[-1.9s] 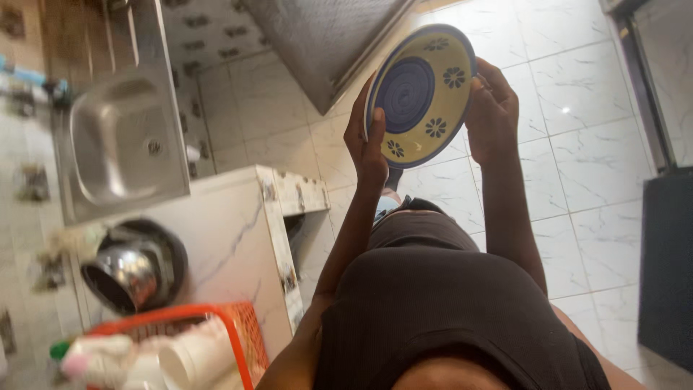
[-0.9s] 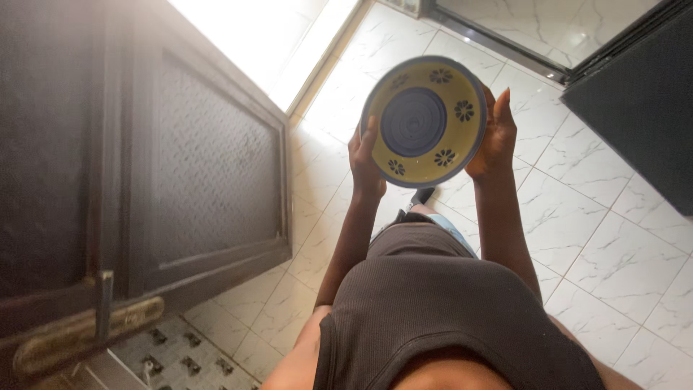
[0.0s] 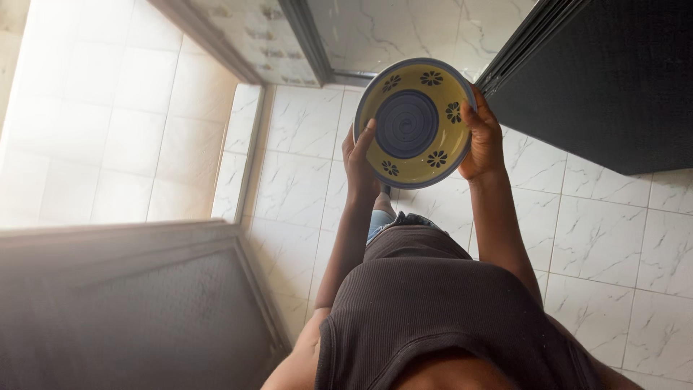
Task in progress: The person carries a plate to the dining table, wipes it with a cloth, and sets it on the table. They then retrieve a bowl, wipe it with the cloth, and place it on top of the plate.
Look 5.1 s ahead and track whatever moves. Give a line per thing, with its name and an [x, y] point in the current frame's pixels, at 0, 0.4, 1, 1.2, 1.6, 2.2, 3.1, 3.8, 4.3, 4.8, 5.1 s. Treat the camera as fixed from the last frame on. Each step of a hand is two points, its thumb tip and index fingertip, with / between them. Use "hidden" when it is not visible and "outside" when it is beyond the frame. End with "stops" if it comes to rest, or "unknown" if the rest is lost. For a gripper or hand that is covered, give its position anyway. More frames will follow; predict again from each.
yellow and blue flowered bowl: [415, 124] outside outside outside outside outside outside outside outside outside outside
left hand: [372, 125]/[381, 117] outside outside outside outside outside outside outside outside outside outside
right hand: [470, 104]/[454, 84] outside outside outside outside outside outside outside outside outside outside

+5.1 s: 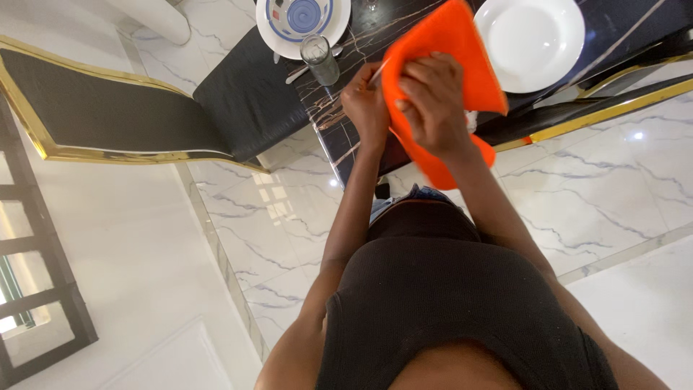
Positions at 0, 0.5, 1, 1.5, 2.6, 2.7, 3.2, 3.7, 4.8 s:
yellow and blue flowered bowl: [379, 73] [455, 74] [561, 88] outside outside outside outside outside outside
orange cloth: [453, 81] [448, 119] [524, 93] [532, 188] [633, 153] [651, 146] [680, 93] [655, 13] outside
left hand: [390, 67]/[385, 66] [431, 83]/[430, 87] [539, 108]/[521, 108] [653, 139]/[628, 148] outside outside outside outside outside
right hand: [398, 99]/[405, 90] [509, 42]/[498, 28] [584, 136]/[638, 80] outside outside outside outside outside outside

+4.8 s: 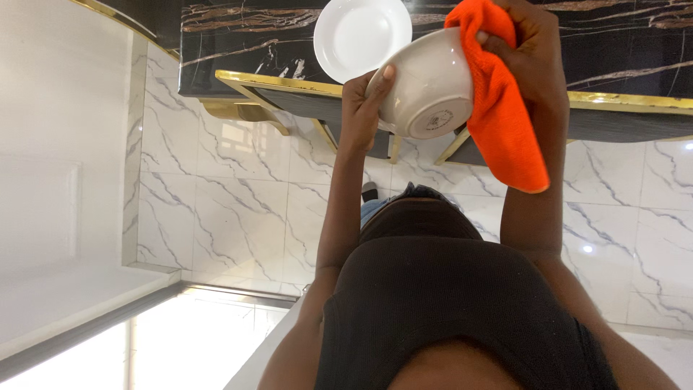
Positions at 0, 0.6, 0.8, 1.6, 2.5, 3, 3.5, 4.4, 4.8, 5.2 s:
yellow and blue flowered bowl: [424, 85] [431, 62] [433, 51] [454, 24] [433, 45] [424, 58] [444, 37] [418, 49] [422, 59] [432, 39]
orange cloth: [498, 103] [475, 131] [467, 133] [487, 68] [465, 92] [469, 94] [435, 123] [464, 80] [465, 91] [425, 118]
left hand: [381, 70]/[399, 82] [374, 45]/[386, 73] [360, 32]/[381, 28] [425, 36]/[429, 9] [381, 53]/[401, 34] [393, 58]/[416, 28] [390, 33]/outside [386, 55]/[391, 4] [394, 78]/[401, 17] [421, 62]/[398, 14]
right hand: [475, 33]/[472, 11] [497, 39]/[497, 17] [501, 49]/[497, 30] [438, 105]/[441, 71] [450, 122]/[451, 91] [500, 40]/[538, 16] [431, 122]/[411, 90] [443, 73]/[447, 46] [478, 24]/[509, 15] [441, 59]/[441, 43]

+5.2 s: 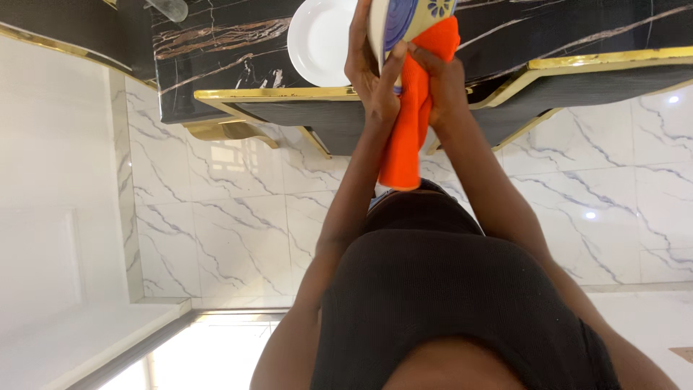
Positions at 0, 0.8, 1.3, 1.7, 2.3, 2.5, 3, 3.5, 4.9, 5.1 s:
yellow and blue flowered bowl: [406, 28] [428, 10] [442, 13] [427, 18] [383, 27] [395, 14] [384, 13] [390, 16] [429, 22] [419, 52]
orange cloth: [412, 108] [437, 75] [415, 113] [440, 61] [480, 41] [449, 42] [429, 63] [397, 98] [442, 87] [486, 23]
left hand: [399, 53]/[369, 9] [413, 47]/[391, 1] [427, 46]/outside [407, 51]/[393, 9] [381, 40]/[381, 17] [383, 40]/[374, 8] [377, 39]/[370, 5] [328, 19]/outside [414, 64]/outside [417, 83]/[402, 11]
right hand: [419, 47]/[416, 32] [451, 16]/outside [439, 26]/[437, 10] [443, 25]/outside [388, 60]/[390, 16] [407, 50]/[421, 10] [396, 36]/outside [404, 92]/[391, 66] [463, 23]/[467, 9] [467, 6]/outside

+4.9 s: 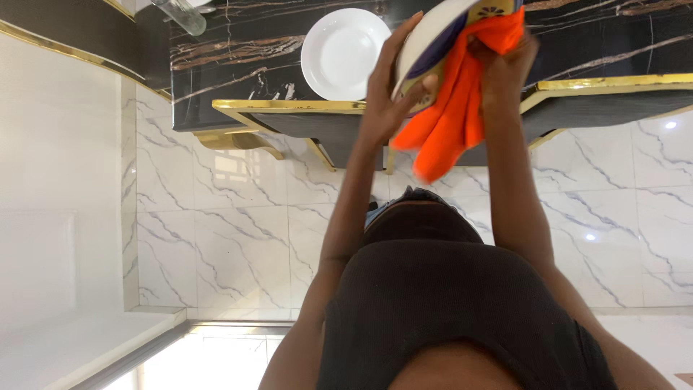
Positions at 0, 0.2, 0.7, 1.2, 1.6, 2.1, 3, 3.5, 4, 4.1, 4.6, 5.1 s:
yellow and blue flowered bowl: [446, 41] [438, 69] [440, 57] [429, 47] [438, 40] [415, 55] [410, 29] [419, 57] [418, 51] [427, 51] [447, 70] [436, 55]
orange cloth: [455, 103] [503, 44] [469, 82] [464, 101] [491, 96] [469, 93] [405, 120] [427, 100] [445, 84] [445, 94] [474, 101] [454, 96]
left hand: [434, 80]/[409, 18] [435, 98]/[423, 30] [438, 74]/[430, 31] [386, 56]/[381, 28] [403, 56]/[395, 26] [385, 59]/[374, 26] [377, 54]/[364, 18] [392, 61]/[378, 28] [420, 75]/[401, 38] [428, 78]/[408, 43] [440, 99]/[427, 34] [429, 75]/[423, 47]
right hand: [477, 44]/[481, 31] [484, 28]/[479, 18] [472, 14]/[482, 11] [493, 45]/[529, 14] [405, 65]/[425, 29] [414, 65]/[416, 35] [389, 93]/[389, 73] unknown

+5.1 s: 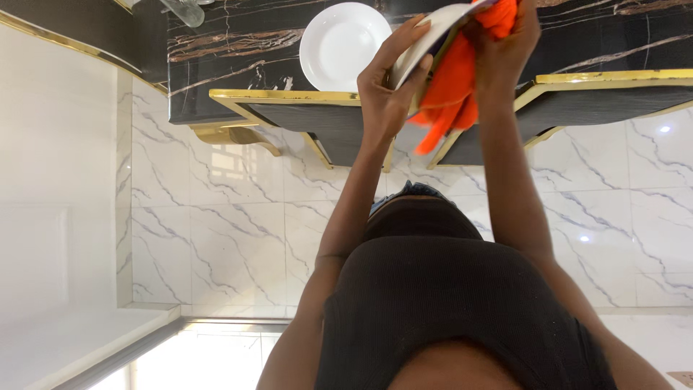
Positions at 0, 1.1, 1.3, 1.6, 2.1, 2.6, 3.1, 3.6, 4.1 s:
yellow and blue flowered bowl: [435, 43] [431, 33] [405, 41] [401, 28] [409, 35] [436, 31] [437, 33] [426, 84] [461, 36]
orange cloth: [453, 87] [403, 132] [421, 118] [397, 131] [438, 114] [437, 119] [435, 113] [469, 106] [450, 103]
left hand: [428, 63]/[422, 34] [384, 50]/[377, 26] [385, 54]/[375, 28] [355, 39]/[354, 24] [367, 48]/[373, 41] [402, 49]/[395, 41] [389, 52]/[391, 42] [420, 77]/[433, 32] [413, 63]/[409, 32]
right hand: [460, 24]/[486, 1] [399, 78]/[387, 52] [428, 41]/[421, 5] [403, 105]/[389, 79] [465, 46]/[487, 20] [461, 61]/[501, 30] [462, 47]/[482, 29] [460, 58]/[459, 40] [490, 29]/[507, 17]

